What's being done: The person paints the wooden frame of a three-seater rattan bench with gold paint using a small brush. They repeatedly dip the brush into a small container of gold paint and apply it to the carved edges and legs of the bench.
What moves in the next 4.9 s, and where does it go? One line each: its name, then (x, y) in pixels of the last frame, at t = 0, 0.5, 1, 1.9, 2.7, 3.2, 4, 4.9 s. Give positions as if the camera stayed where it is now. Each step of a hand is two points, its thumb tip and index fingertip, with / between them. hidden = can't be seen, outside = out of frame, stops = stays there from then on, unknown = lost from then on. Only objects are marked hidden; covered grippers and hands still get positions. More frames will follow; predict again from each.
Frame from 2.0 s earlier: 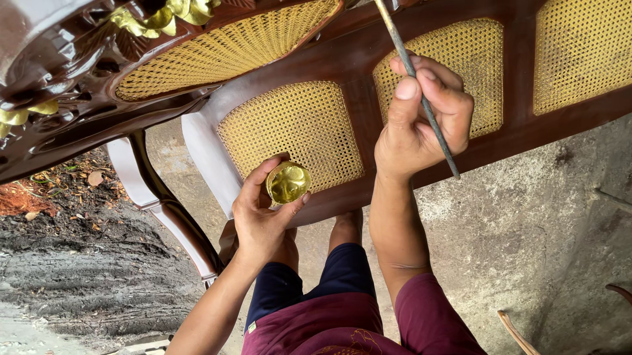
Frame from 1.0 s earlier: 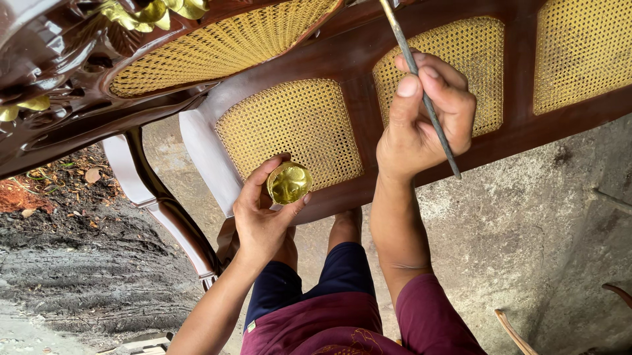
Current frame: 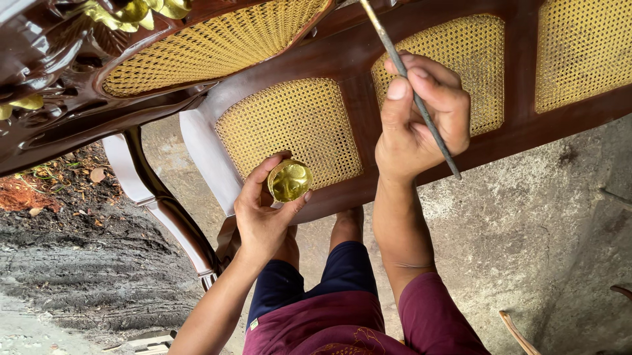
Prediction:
small paintbrush with gray handle: (406, 78) (408, 72) (416, 72) (390, 86) (387, 64) (392, 63) (391, 59) (401, 73)
small cup of gold paint: (289, 180) (289, 182) (295, 179) (275, 183) (278, 186) stops
left hand: (308, 194)/(281, 157) (307, 194)/(280, 158) (313, 193)/(285, 155) (302, 193)/(264, 160) (304, 197)/(266, 163) stops
right hand: (399, 77)/(415, 74) (400, 67)/(415, 64) (421, 83)/(431, 70) (383, 91)/(400, 83) (372, 70)/(396, 67) (376, 69)/(402, 63) (372, 68)/(402, 59) (393, 83)/(414, 75)

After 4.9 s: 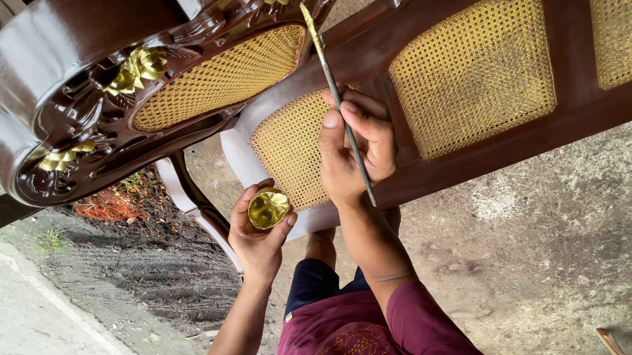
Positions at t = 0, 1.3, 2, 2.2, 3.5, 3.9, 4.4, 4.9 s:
small paintbrush with gray handle: (339, 105) (313, 91) (390, 203) (343, 225) (365, 162) (336, 141) (266, 115) (272, 113)
small cup of gold paint: (269, 208) (266, 209) (292, 161) (294, 161) (278, 179) (265, 190) (274, 197) (274, 199)
left hand: (293, 217)/(258, 187) (291, 216)/(256, 188) (309, 175)/(275, 142) (310, 175)/(273, 140) (300, 189)/(253, 163) (287, 199)/(243, 175) (294, 204)/(256, 182) (293, 205)/(257, 182)
right hand: (335, 113)/(350, 106) (311, 96)/(324, 92) (369, 201)/(394, 186) (321, 214)/(339, 203) (361, 153)/(370, 160) (331, 148)/(346, 137) (259, 105)/(259, 110) (260, 104)/(264, 105)

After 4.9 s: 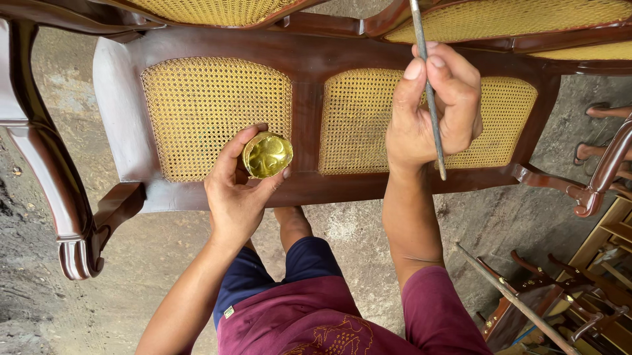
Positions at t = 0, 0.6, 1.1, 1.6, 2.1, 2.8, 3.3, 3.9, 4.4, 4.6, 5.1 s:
small paintbrush with gray handle: (426, 72) (429, 76) (421, 76) (446, 57) (445, 55) (455, 62) (450, 70) (462, 72) (413, 79) (412, 72) (421, 71)
small cup of gold paint: (267, 155) (265, 157) (266, 158) (268, 157) (266, 158) (265, 158) (266, 158) (264, 156) (259, 145) stops
left hand: (285, 169)/(256, 127) (284, 171)/(253, 130) (285, 172)/(255, 131) (285, 171)/(255, 131) (285, 172)/(254, 131) (286, 173)/(254, 132) (286, 172)/(254, 131) (284, 171)/(253, 129) (279, 166)/(250, 116) stops
right hand: (416, 57)/(429, 62) (419, 66)/(434, 66) (411, 64)/(426, 66) (450, 56)/(452, 70) (447, 52)/(449, 64) (457, 55)/(460, 69) (449, 59)/(454, 70) (464, 71)/(471, 77) (408, 89)/(419, 83) (405, 84)/(413, 80) (413, 76)/(423, 71)

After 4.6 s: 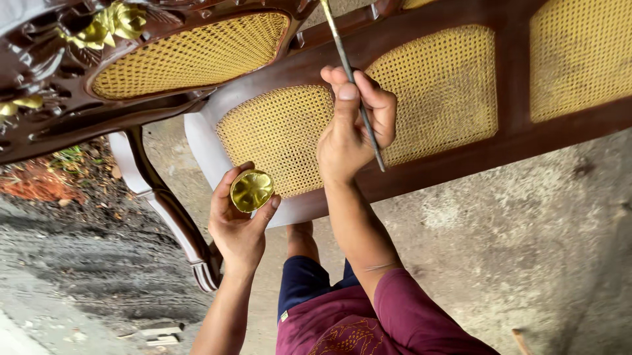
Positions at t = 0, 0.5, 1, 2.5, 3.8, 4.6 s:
small paintbrush with gray handle: (350, 75) (359, 69) (362, 72) (374, 61) (359, 72) (374, 75)
right hand: (347, 89)/(355, 81) (351, 78)/(361, 68) (353, 76)/(363, 68) (379, 71)/(377, 65) (356, 86)/(367, 78) (374, 80)/(377, 77)

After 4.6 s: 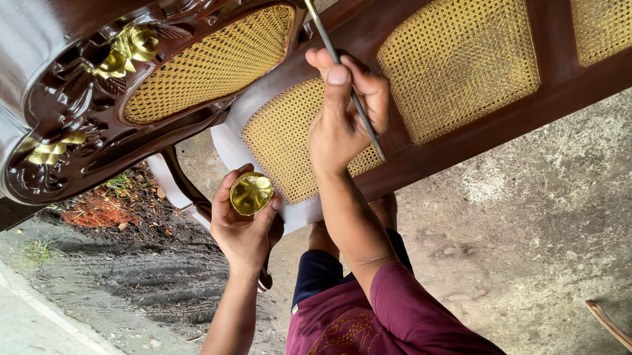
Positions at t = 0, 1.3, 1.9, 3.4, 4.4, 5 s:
small paintbrush with gray handle: (339, 66) (317, 68) (332, 68) (330, 227) (298, 210) (291, 205)
small cup of gold paint: (251, 193) (252, 194) (252, 195) (277, 167) (261, 174) (247, 179)
left hand: (277, 201)/(238, 173) (278, 202)/(238, 173) (277, 203)/(238, 174) (295, 179)/(254, 153) (284, 183)/(236, 162) (270, 189)/(223, 164)
right hand: (339, 72)/(343, 67) (306, 78)/(318, 69) (318, 76)/(331, 66) (317, 227)/(332, 212) (291, 212)/(295, 200) (293, 213)/(296, 203)

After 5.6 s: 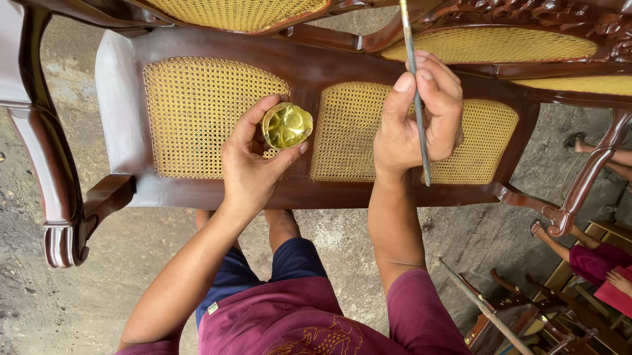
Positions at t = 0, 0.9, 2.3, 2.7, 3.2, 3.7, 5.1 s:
small paintbrush with gray handle: (415, 81) (410, 76) (453, 58) (454, 58) (458, 62) (456, 64) (374, 174)
small cup of gold paint: (287, 125) (282, 128) (279, 131) (279, 130) (280, 132) (280, 130) (315, 120)
left hand: (303, 146)/(275, 97) (300, 146)/(273, 99) (296, 149)/(269, 104) (297, 149)/(271, 103) (300, 150)/(273, 104) (299, 150)/(273, 103) (318, 137)/(309, 90)
right hand: (408, 76)/(420, 77) (404, 67)/(417, 70) (463, 57)/(461, 63) (464, 62)/(462, 65) (469, 64)/(464, 68) (465, 68)/(465, 72) (356, 157)/(368, 157)

